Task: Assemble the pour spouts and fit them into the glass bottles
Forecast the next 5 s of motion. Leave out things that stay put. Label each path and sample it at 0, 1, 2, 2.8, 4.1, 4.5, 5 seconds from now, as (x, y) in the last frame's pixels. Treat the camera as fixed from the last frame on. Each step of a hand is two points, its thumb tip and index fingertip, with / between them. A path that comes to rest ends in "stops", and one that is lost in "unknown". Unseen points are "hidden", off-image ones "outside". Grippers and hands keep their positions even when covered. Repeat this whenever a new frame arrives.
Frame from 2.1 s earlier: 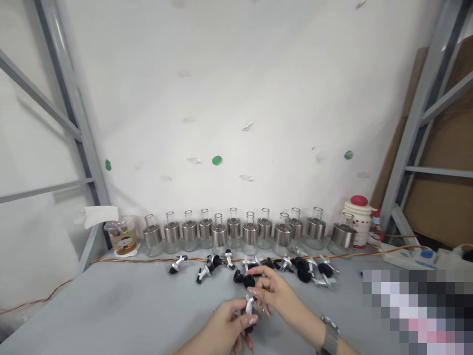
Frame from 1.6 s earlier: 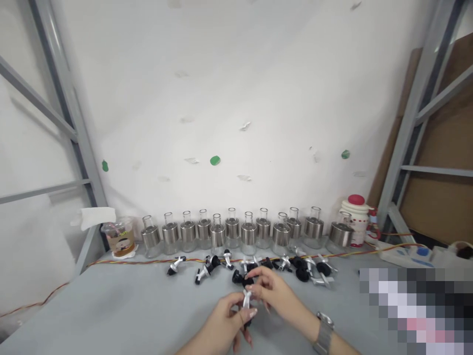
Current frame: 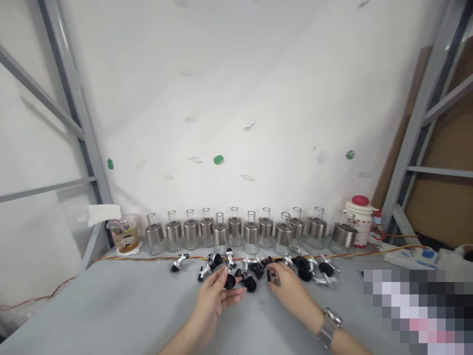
silver pour spout with black stopper: (231, 281) (233, 286) (241, 311) (237, 310) (242, 305) (246, 302) (246, 301)
small black spout lever: (269, 275) (267, 272) (250, 291) (250, 303) stops
left hand: (229, 270)/(228, 268) (250, 291)/(241, 288) (256, 299)/(255, 310) (249, 315)/(249, 320) (252, 303)/(251, 310) (254, 300)/(256, 314) (252, 296)/(249, 305)
right hand: (273, 280)/(265, 268) (266, 266)/(268, 272) (256, 278)/(259, 264) (252, 293)/(254, 296) (252, 289)/(258, 287) (252, 287)/(258, 288) (257, 279)/(262, 282)

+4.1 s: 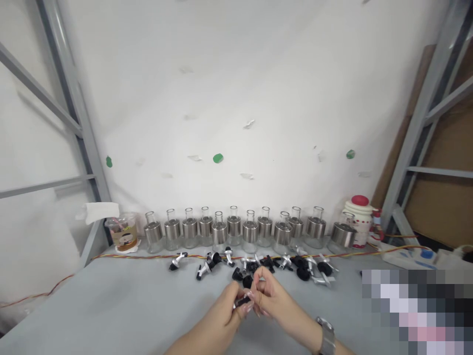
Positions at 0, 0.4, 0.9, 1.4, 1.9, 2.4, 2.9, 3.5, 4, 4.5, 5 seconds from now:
silver pour spout with black stopper: (240, 304) (244, 301) (243, 301) (239, 303) (243, 305) (245, 306) (244, 307) (243, 311) (241, 311) (232, 287) (191, 255)
small black spout lever: (242, 302) (243, 302) (244, 303) (245, 303) (246, 302) (247, 304) (246, 306) (245, 308) (243, 308) (237, 284) (195, 249)
left hand: (250, 302)/(249, 308) (252, 299)/(254, 313) (250, 295)/(247, 303) (253, 306)/(243, 308) (256, 305)/(255, 312) (254, 307)/(256, 317) (254, 309)/(255, 320) (255, 312)/(258, 323) (255, 311)/(260, 319) (230, 270)/(241, 273) (198, 254)/(199, 245)
right hand: (250, 288)/(256, 286) (250, 286)/(256, 287) (255, 278)/(260, 281) (250, 293)/(252, 299) (250, 290)/(256, 303) (252, 293)/(256, 308) (251, 295)/(255, 307) (250, 294)/(256, 313) (250, 293)/(253, 308) (296, 257)/(293, 253) (288, 267)/(279, 252)

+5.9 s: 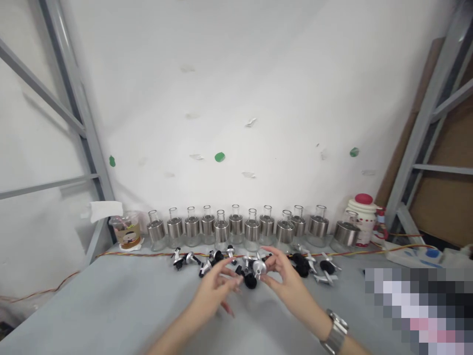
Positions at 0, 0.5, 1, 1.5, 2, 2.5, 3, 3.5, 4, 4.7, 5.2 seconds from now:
silver pour spout body: (259, 266) (233, 275) (235, 277) (242, 281) (242, 285) (235, 280) (242, 284) (250, 295) (255, 304) (249, 286) (247, 293)
black rubber stopper: (302, 269) (292, 263) (283, 257) (250, 280) (246, 286) (237, 282) (242, 289) (250, 300) (254, 310) (246, 290) (243, 296)
small black spout lever: hidden hidden (288, 267) (288, 267) (288, 267) (288, 267) (288, 267) (290, 265) (288, 260) (287, 257) (270, 260)
left hand: (236, 280)/(233, 258) (238, 272)/(236, 269) (233, 269)/(238, 267) (243, 285)/(245, 268) (253, 297)/(249, 264) (247, 284)/(246, 275) (252, 295)/(251, 285) (262, 314)/(261, 290) (267, 326)/(265, 309) (255, 296)/(255, 286) (254, 302)/(254, 287)
right hand: (264, 273)/(263, 250) (279, 269)/(274, 262) (282, 257)/(282, 257) (258, 285)/(251, 280) (258, 296)/(247, 285) (264, 293)/(255, 261) (295, 263)/(290, 259) (293, 264)/(287, 264) (292, 262)/(286, 263) (285, 257)/(280, 258) (272, 258)/(271, 262)

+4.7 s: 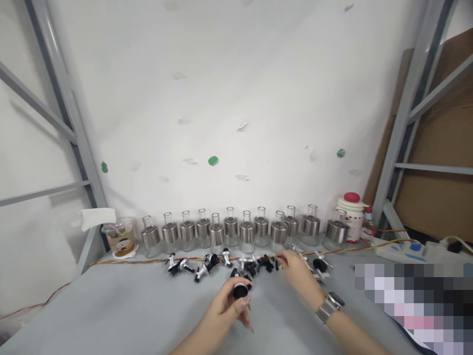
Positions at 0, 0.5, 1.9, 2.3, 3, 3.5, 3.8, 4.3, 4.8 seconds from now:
silver pour spout body: (240, 287) (239, 295) (242, 294) (239, 293) (232, 296) (230, 281) (231, 288) (232, 294) (236, 300)
black rubber stopper: (240, 292) (238, 299) hidden hidden (228, 308) (222, 288) (223, 291) (225, 297) (229, 302)
small black spout lever: (279, 257) (262, 261) (243, 283) (241, 285) (235, 278) hidden hidden hidden hidden
small black spout cap: hidden hidden hidden hidden (273, 263) (272, 257) (248, 291) (242, 295) (244, 297)
left hand: (249, 298)/(250, 288) (248, 303)/(249, 289) (241, 295)/(229, 265) (239, 291)/(232, 265) (233, 274)/(236, 289) (240, 282)/(233, 282) (240, 282)/(237, 291) (248, 300)/(235, 294) (251, 304)/(240, 300)
right hand: (280, 257)/(274, 259) (267, 259)/(265, 263) (248, 289)/(243, 280) (250, 283)/(241, 276) (276, 267)/(275, 267) (276, 253)/(275, 257) (253, 281)/(254, 284) (248, 289)/(250, 292) (245, 299)/(249, 294)

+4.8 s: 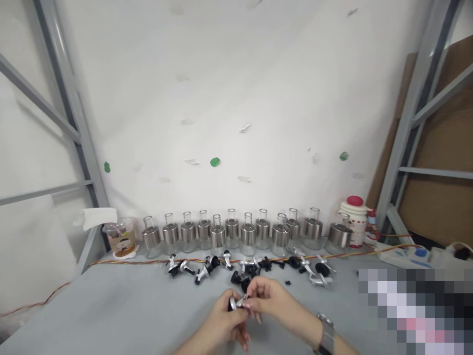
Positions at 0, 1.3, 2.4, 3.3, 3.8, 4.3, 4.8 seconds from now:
silver pour spout body: (236, 304) (241, 299) (236, 304) (204, 272) (198, 276) (193, 280) (193, 280)
black rubber stopper: (230, 306) (234, 306) (227, 309) (199, 278) (193, 278) (187, 278) (187, 278)
black rubber stopper: (246, 285) (246, 285) (246, 285) (246, 285) (246, 285) (249, 290) (235, 286)
left hand: (252, 308)/(240, 304) (251, 304)/(244, 302) (248, 301)/(238, 307) (205, 255)/(212, 271) (190, 257)/(190, 246) (232, 287)/(238, 275) (239, 296)/(240, 276)
right hand: (246, 303)/(250, 298) (253, 292)/(260, 293) (249, 289)/(246, 286) (253, 269)/(252, 298) (271, 254)/(267, 269) (250, 293)/(244, 288) (275, 268)/(271, 267)

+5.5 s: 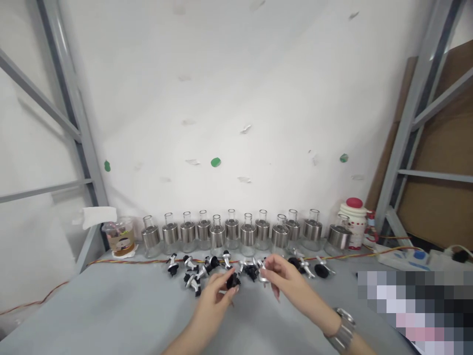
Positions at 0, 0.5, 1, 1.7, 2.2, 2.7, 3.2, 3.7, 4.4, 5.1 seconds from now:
black rubber stopper: (232, 282) (236, 295) (242, 299) (239, 302) (244, 304) (245, 308) (242, 305) (242, 302) (247, 307) (248, 296)
silver pour spout body: (264, 273) (249, 287) (247, 292) (237, 289) (241, 293) (243, 296) (241, 294) (240, 293) (244, 298) (245, 306)
left hand: (237, 289)/(237, 271) (239, 303)/(244, 285) (246, 310)/(243, 274) (240, 289)/(234, 299) (249, 316)/(240, 308) (249, 320)/(245, 311) (250, 314)/(239, 306) (245, 311)/(239, 310) (252, 323)/(251, 313) (248, 312)/(245, 294)
right hand: (263, 268)/(267, 272) (252, 277)/(252, 279) (247, 284)/(249, 290) (241, 315)/(236, 282) (244, 326)/(243, 302) (245, 323)/(245, 306) (247, 321)/(240, 291) (244, 325)/(241, 297) (244, 323)/(246, 308) (246, 281)/(251, 296)

